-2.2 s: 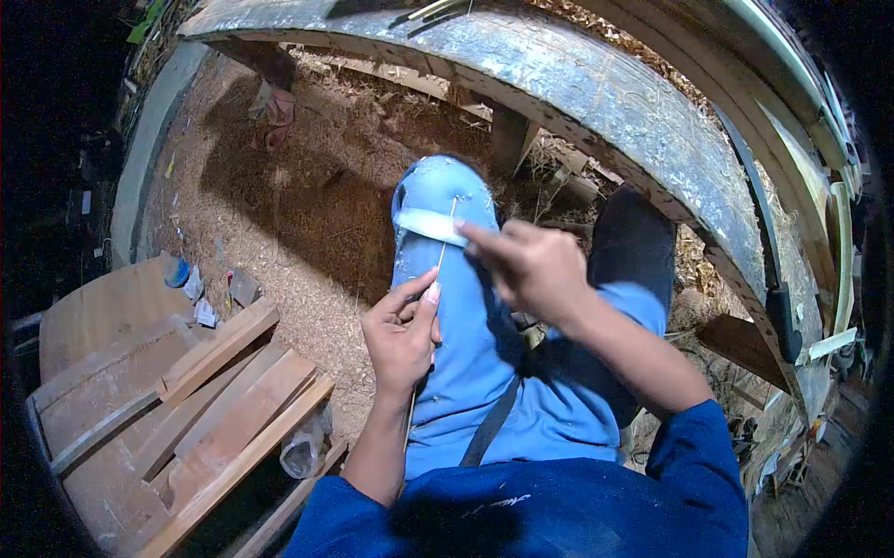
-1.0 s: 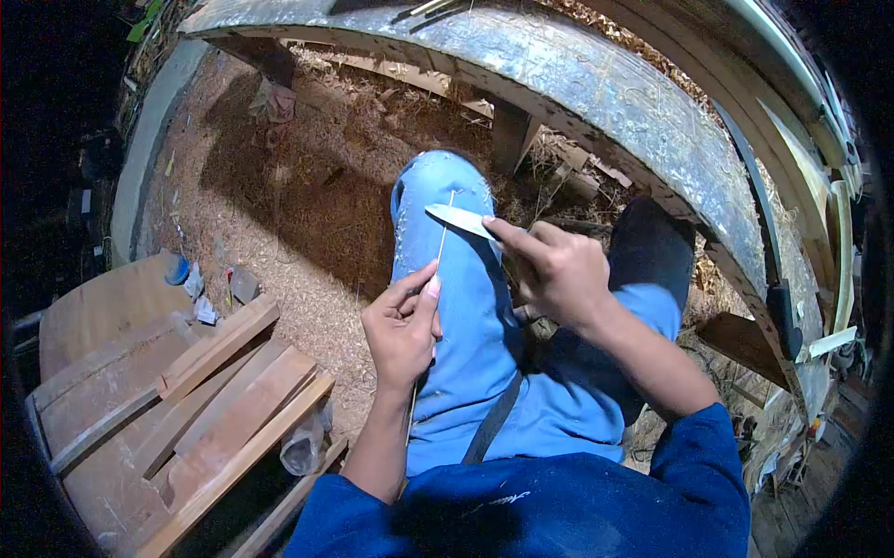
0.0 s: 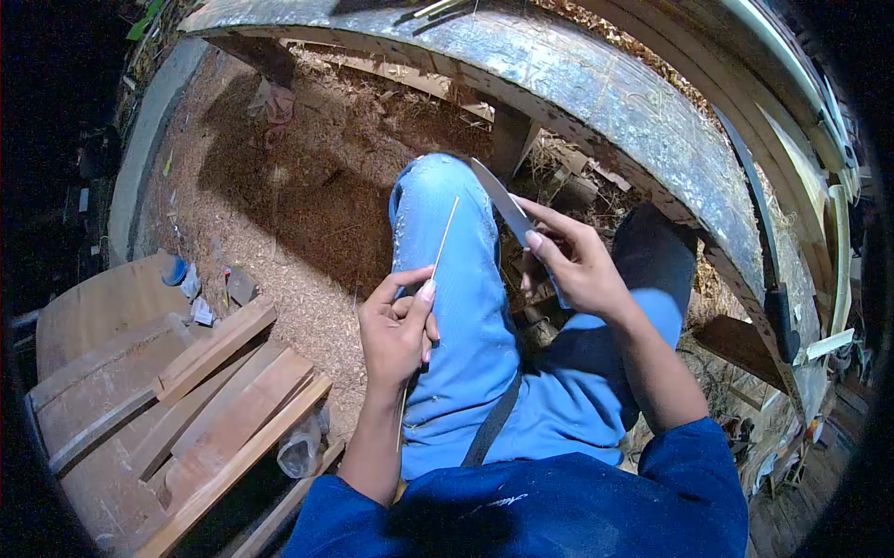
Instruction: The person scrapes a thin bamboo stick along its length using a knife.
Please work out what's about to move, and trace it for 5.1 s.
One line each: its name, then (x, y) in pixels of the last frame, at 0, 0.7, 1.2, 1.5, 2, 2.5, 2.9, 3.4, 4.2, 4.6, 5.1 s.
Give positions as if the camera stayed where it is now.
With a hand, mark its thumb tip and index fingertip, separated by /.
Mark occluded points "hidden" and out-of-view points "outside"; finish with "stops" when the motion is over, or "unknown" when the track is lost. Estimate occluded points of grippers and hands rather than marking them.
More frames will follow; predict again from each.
small steel knife: (518, 223) (475, 249) (475, 245) (468, 246) (483, 234) (468, 251) (478, 235) (501, 201) (471, 252) (477, 241) (469, 250)
right hand: (527, 236)/(508, 206) (508, 290)/(481, 257) (517, 289)/(483, 246) (506, 278)/(478, 247) (517, 269)/(492, 234) (504, 281)/(480, 248) (510, 271)/(487, 238) (532, 253)/(510, 208) (510, 282)/(482, 247) (513, 275)/(486, 242) (512, 283)/(479, 252)

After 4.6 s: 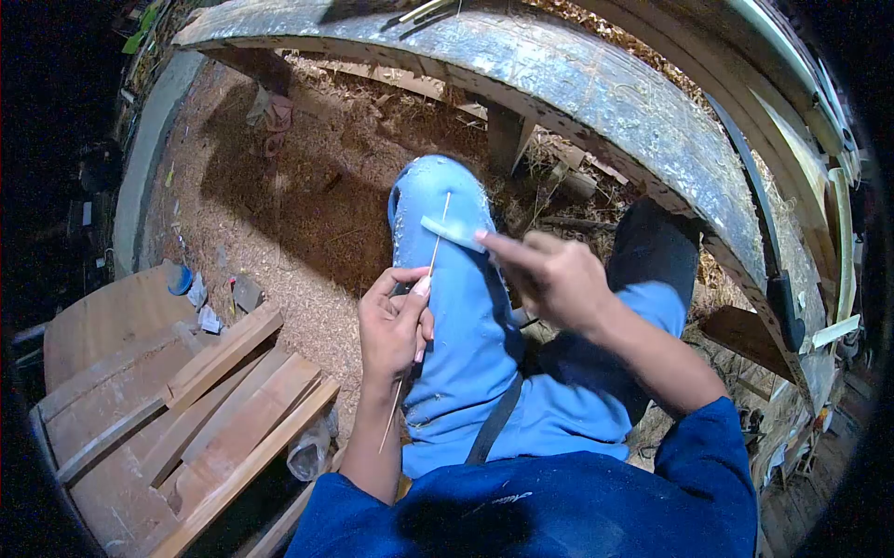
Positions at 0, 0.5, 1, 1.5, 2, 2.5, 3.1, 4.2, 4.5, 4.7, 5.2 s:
thin bamboo stick: (430, 273) (429, 274) (426, 278) (422, 292) (430, 281) (434, 281) (443, 260) (440, 253) stops
small steel knife: (472, 240) (465, 249) (473, 235) (468, 246) (454, 300) (483, 228) (482, 238) (452, 317) (454, 308) (474, 229) (455, 307)
left hand: (424, 284)/(430, 276) (426, 283)/(430, 276) (419, 289)/(424, 278) (421, 323)/(421, 314) (427, 306)/(429, 297) (422, 317)/(431, 308) (421, 319)/(431, 313) stops
right hand: (509, 273)/(480, 240) (509, 280)/(474, 250) (502, 270)/(479, 233) (502, 275)/(475, 240) (502, 321)/(462, 294) (518, 261)/(491, 223) (516, 269)/(488, 232) (510, 329)/(463, 304) (515, 331)/(462, 305) (514, 271)/(480, 230) (508, 323)/(458, 299)

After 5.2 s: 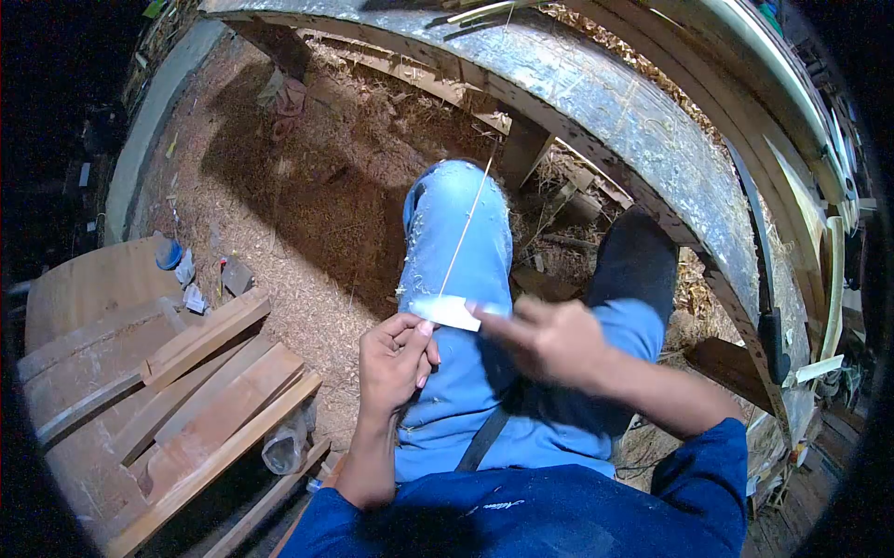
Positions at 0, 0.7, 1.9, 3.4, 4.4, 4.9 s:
thin bamboo stick: (455, 255) (455, 258) (442, 303) (451, 256) (446, 293) (430, 304)
small steel knife: (465, 314) (503, 224) (554, 209) (479, 313) (499, 228) (466, 287)
left hand: (426, 319)/(437, 322) (429, 329)/(437, 328) (397, 391)/(406, 391) (420, 346)/(422, 342) (404, 387)/(408, 384) (384, 402)/(388, 404)
right hand: (514, 335)/(470, 307) (534, 271)/(509, 220) (559, 237)/(552, 221) (516, 349)/(480, 315) (534, 289)/(498, 237) (517, 321)/(466, 290)

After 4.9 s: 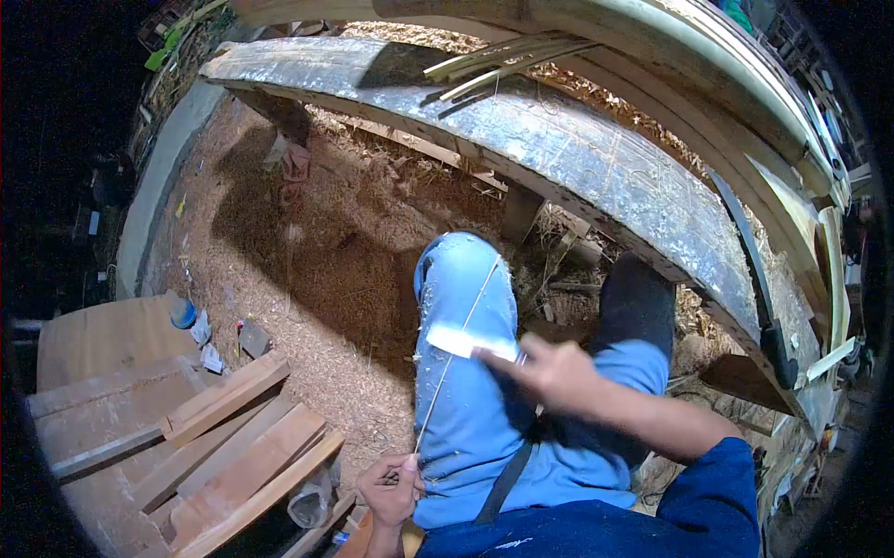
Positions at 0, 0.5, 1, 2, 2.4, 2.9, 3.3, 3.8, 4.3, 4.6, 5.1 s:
thin bamboo stick: (447, 365) (433, 366) (490, 310) (645, 194) (633, 188) (617, 179) (608, 175) (601, 170) (600, 174) (606, 168) (608, 177)
small steel knife: (479, 349) (529, 267) (619, 137) (750, 219) (750, 214) (751, 223) (750, 228) (751, 228) (748, 230) (746, 236) (748, 237)
left hand: (411, 457)/(414, 459) (399, 461)/(402, 463) (400, 398)/(402, 394) (496, 166)/(494, 154) (518, 163)/(530, 156) (496, 147)/(501, 133) (485, 149)/(492, 129) (467, 149)/(482, 130) (474, 150)/(489, 134) (460, 151)/(472, 133) (452, 161)/(454, 153)
right hand: (529, 374)/(479, 352) (534, 293)/(532, 276) (587, 147)/(576, 170) (748, 204)/(711, 208) (746, 202)/(708, 205) (752, 202)/(720, 195) (741, 201)/(722, 198) (735, 201)/(721, 204) (738, 202)/(724, 202) stops

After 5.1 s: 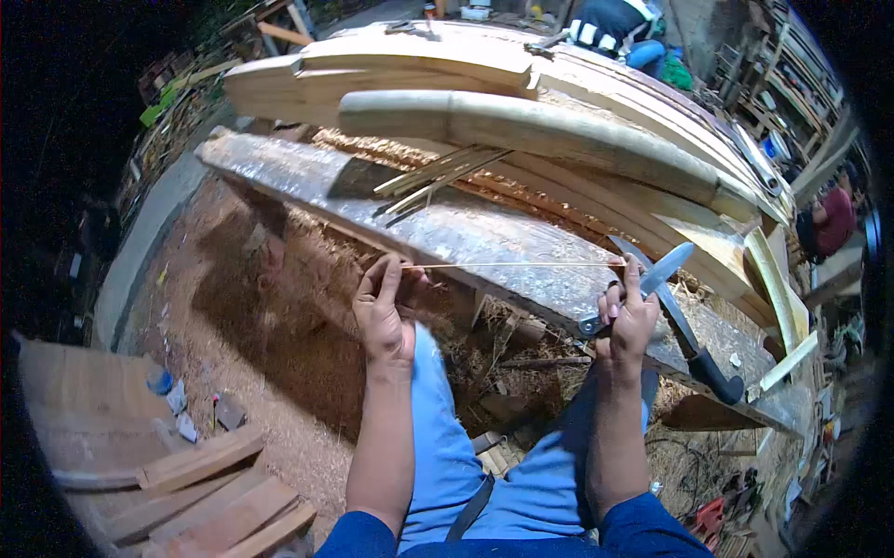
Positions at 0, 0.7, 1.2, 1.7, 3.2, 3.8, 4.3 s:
thin bamboo stick: (506, 264) (396, 385) (417, 386) (420, 388) (420, 386) (412, 385) (428, 379)
small steel knife: (645, 285) (429, 382) (427, 448) (430, 449) (432, 397) (436, 373) (431, 381)
left hand: (390, 262)/(392, 256) (398, 466)/(404, 460) (412, 458)/(418, 459) (415, 456)/(424, 457) (414, 454)/(426, 457) (403, 456)/(402, 449) (410, 464)/(410, 459)
right hand: (634, 261)/(624, 260) (439, 399)/(425, 378) (459, 462)/(430, 447) (463, 461)/(431, 451) (453, 408)/(429, 393) (466, 387)/(426, 361) (463, 403)/(423, 373)

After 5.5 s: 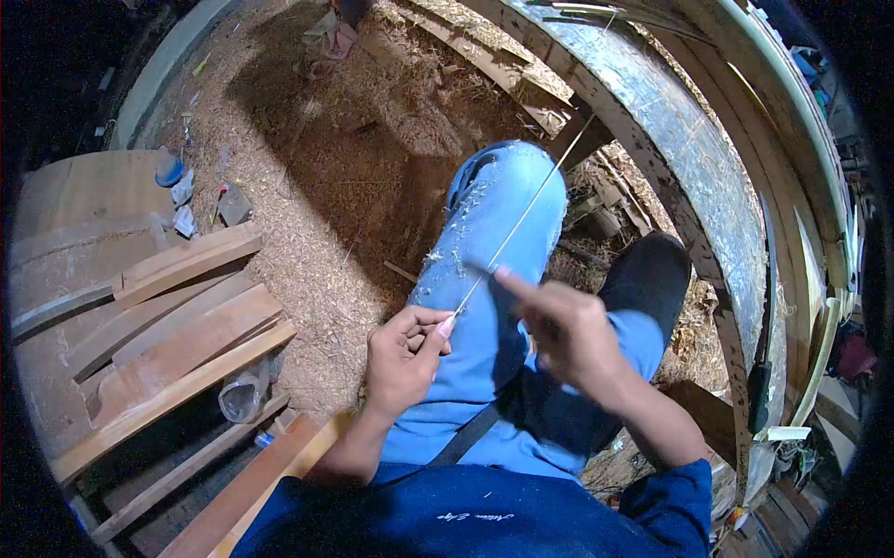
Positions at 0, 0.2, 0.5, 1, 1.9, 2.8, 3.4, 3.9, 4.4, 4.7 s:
small steel knife: (496, 278) (480, 305) (502, 265) (485, 289) (485, 290) (520, 251) (496, 274) (504, 266) (517, 253) (501, 268)
right hand: (531, 317)/(502, 271) (532, 337)/(488, 296) (537, 304)/(508, 258) (528, 313)/(501, 264) (531, 319)/(492, 283) (545, 292)/(524, 245) (527, 313)/(500, 269) (531, 320)/(505, 266) (546, 311)/(520, 240) (536, 320)/(502, 259)

